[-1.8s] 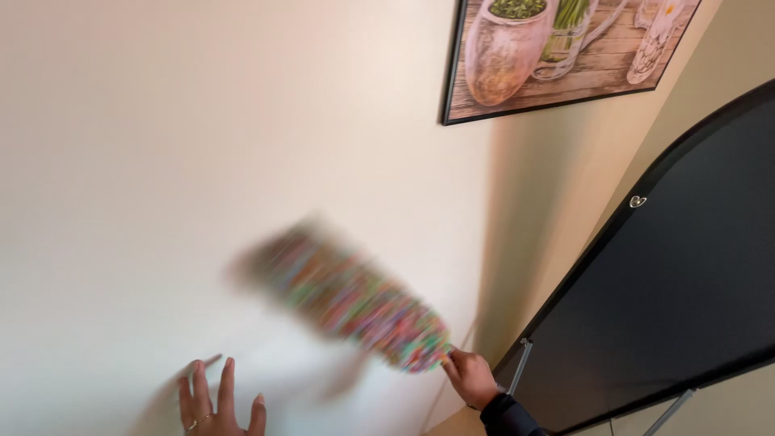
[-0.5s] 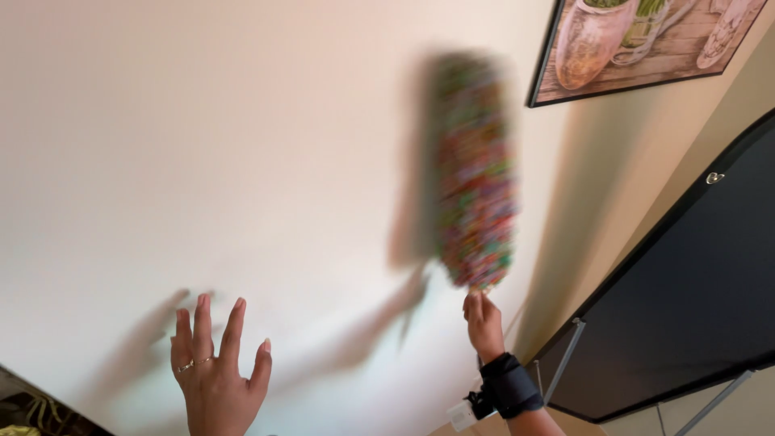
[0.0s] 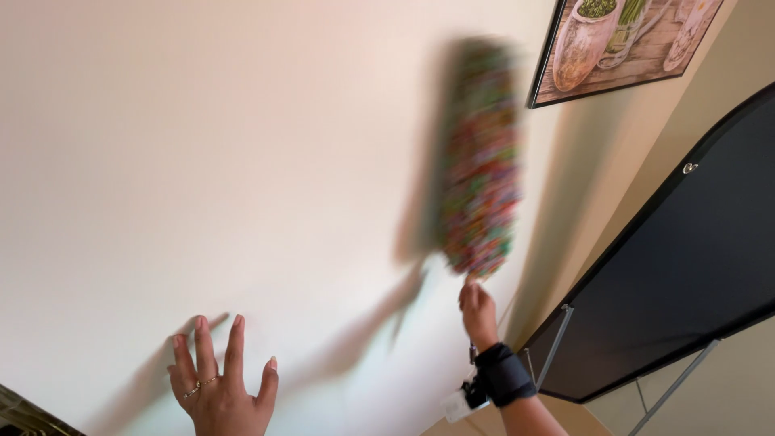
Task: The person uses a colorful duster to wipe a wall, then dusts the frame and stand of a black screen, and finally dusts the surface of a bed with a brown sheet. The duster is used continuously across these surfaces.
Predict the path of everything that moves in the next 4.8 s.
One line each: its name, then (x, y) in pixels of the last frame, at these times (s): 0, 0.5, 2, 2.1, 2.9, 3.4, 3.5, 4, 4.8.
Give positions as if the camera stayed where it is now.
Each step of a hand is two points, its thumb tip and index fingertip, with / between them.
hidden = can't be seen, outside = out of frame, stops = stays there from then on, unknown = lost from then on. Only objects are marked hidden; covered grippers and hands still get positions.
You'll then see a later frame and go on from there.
multicolored fluffy duster: (482, 163) (441, 147) (398, 291) (472, 242) (471, 245) (483, 237) (486, 236) (474, 244) (455, 245)
left hand: (268, 364)/(239, 324) (251, 371)/(212, 327) (307, 398)/(282, 356) (305, 397)/(285, 354) (306, 409)/(276, 364) (300, 405)/(268, 365) (299, 403)/(267, 364) (284, 375)/(253, 337) (262, 381)/(232, 347)
right hand: (471, 283)/(463, 301) (450, 277)/(444, 295) (456, 377)/(459, 380) (486, 344)/(483, 355) (482, 350)/(479, 365) (490, 339)/(486, 356) (489, 339)/(485, 357) (473, 342)/(465, 361) (453, 348)/(452, 355)

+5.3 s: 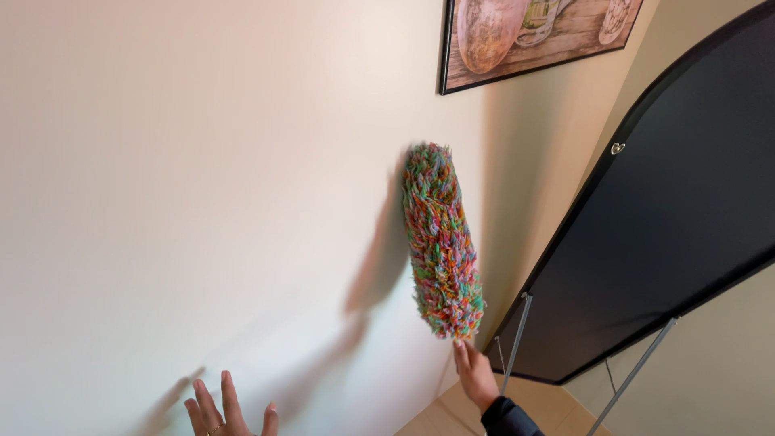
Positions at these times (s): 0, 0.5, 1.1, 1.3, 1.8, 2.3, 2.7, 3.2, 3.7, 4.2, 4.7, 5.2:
multicolored fluffy duster: (442, 242) (454, 240) (382, 306) (422, 312) (496, 314) (528, 313) (621, 277) (531, 308) (611, 266) (666, 249) (546, 272) (511, 288)
left hand: (271, 409)/(228, 376) (302, 435)/(272, 400) (279, 414)/(256, 381) (276, 404)/(256, 371) (331, 368)/(319, 338) (440, 339)/(438, 315) (515, 301)/(511, 265) (511, 259)/(514, 249) (510, 240)/(515, 227) (514, 250)/(513, 236) (511, 288)/(504, 273) (518, 278)/(511, 269)
right hand: (454, 345)/(453, 361) (460, 331)/(459, 346) (442, 373)/(446, 369) (468, 390)/(474, 389) (521, 408)/(526, 424) (588, 404)/(595, 409) (628, 381)/(625, 380) (611, 367)/(618, 368) (626, 329)/(623, 325) (655, 319)/(653, 311) (633, 306)/(635, 300) (602, 310)/(605, 309)

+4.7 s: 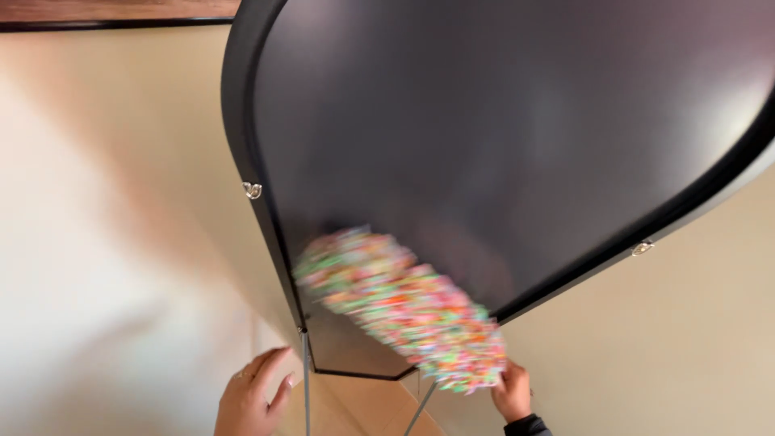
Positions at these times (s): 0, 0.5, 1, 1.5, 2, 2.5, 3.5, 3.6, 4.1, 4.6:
multicolored fluffy duster: (406, 309) (350, 331) (461, 310) (598, 334) (457, 292) (349, 318) (618, 234) (531, 181) (631, 272) (434, 309)
left hand: (292, 376)/(288, 350) (307, 359)/(300, 345) (294, 334)/(300, 302) (275, 335)/(284, 309) (297, 344)/(302, 312) (310, 369)/(307, 335) (303, 323)/(312, 290) (310, 317)/(320, 284) (319, 323)/(328, 287) (311, 347)/(314, 314)
right hand: (490, 373)/(495, 363) (448, 379)/(454, 375) (467, 392)/(471, 379) (470, 397)/(474, 389) (471, 370)/(482, 362) (435, 374)/(439, 365) (472, 322)/(457, 324) (447, 323)/(443, 318) (490, 348)/(476, 353) (490, 372)/(501, 356)

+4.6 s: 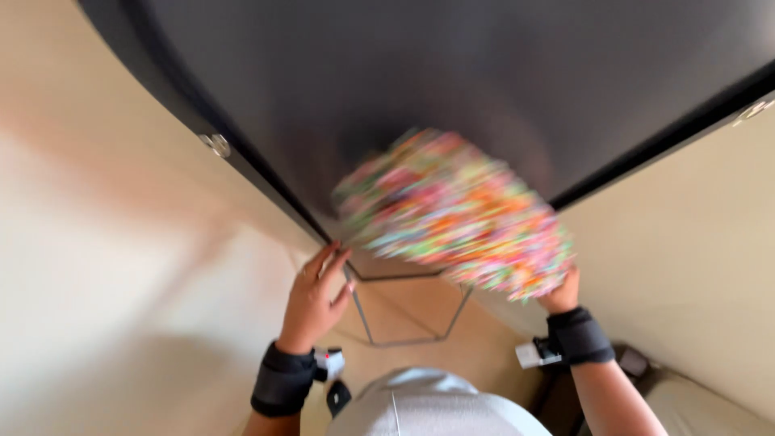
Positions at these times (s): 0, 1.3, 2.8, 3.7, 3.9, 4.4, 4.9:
multicolored fluffy duster: (458, 218) (420, 267) (416, 278) (409, 285) (394, 247) (576, 104) (572, 248)
left hand: (351, 285)/(345, 253) (334, 293)/(329, 265) (340, 314)/(337, 293) (383, 329)/(384, 312) (397, 327)/(408, 292) (464, 275)/(464, 244) (395, 274)/(398, 253)
right hand: (526, 265)/(534, 248) (499, 293)/(520, 299) (482, 300)/(483, 294) (518, 317)/(524, 307) (534, 297)/(537, 289) (446, 243)/(443, 230) (393, 267)/(388, 255)

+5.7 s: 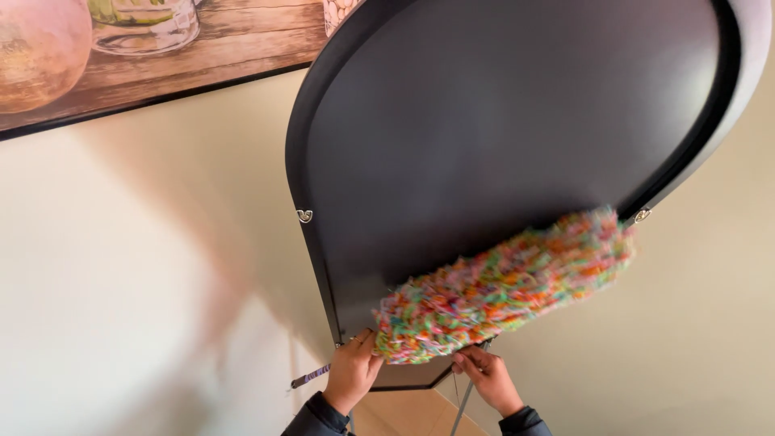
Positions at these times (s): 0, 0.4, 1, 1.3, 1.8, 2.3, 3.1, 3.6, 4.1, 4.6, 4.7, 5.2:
multicolored fluffy duster: (503, 291) (485, 347) (502, 303) (548, 292) (541, 217) (422, 177) (626, 258) (489, 229) (416, 318) (391, 335) (385, 343) (377, 350)
left hand: (382, 349)/(380, 340) (380, 376)/(382, 364) (377, 356)/(375, 349) (411, 354)/(414, 336) (417, 343)/(421, 326) (422, 346)/(421, 321) (405, 354)/(404, 345) (400, 370)/(399, 357) (380, 372)/(379, 363) (374, 379)/(376, 365) (372, 378)/(371, 364) (368, 380)/(368, 365)
right hand: (461, 359)/(457, 359) (463, 375)/(460, 373) (453, 369)/(451, 364) (427, 385)/(423, 364) (404, 377)/(398, 353) (420, 355)/(413, 346) (456, 345)/(453, 331) (451, 360)/(445, 355) (456, 381)/(455, 367) (453, 388)/(454, 382) (457, 396)/(458, 386) (459, 399)/(461, 390)

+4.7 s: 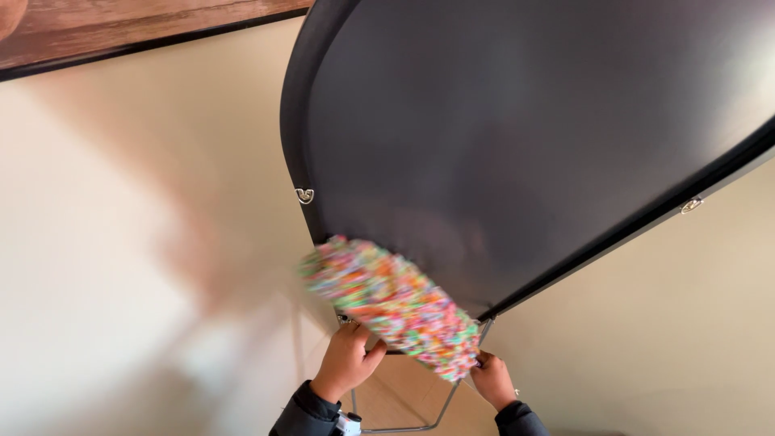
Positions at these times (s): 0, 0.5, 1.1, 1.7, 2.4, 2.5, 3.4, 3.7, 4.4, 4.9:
multicolored fluffy duster: (396, 308) (388, 314) (411, 317) (406, 320) (431, 284) (512, 269) (509, 301) (432, 357) outside (562, 339)
left hand: (386, 343)/(385, 330) (382, 345)/(382, 330) (386, 344)/(384, 334) (390, 345)/(390, 331) (378, 336)/(377, 329) (381, 337)/(382, 329) (391, 342)/(392, 334) (389, 359)/(391, 333) (460, 383)/(462, 364) (465, 400)/(468, 379)
right hand: (467, 361)/(468, 351) (468, 364)/(471, 355) (487, 370)/(486, 359) (485, 368)/(484, 356) (481, 354)/(484, 343) (480, 348)/(478, 347) (467, 372)/(465, 374) (473, 374)/(474, 363) (588, 422)/(567, 422) outside

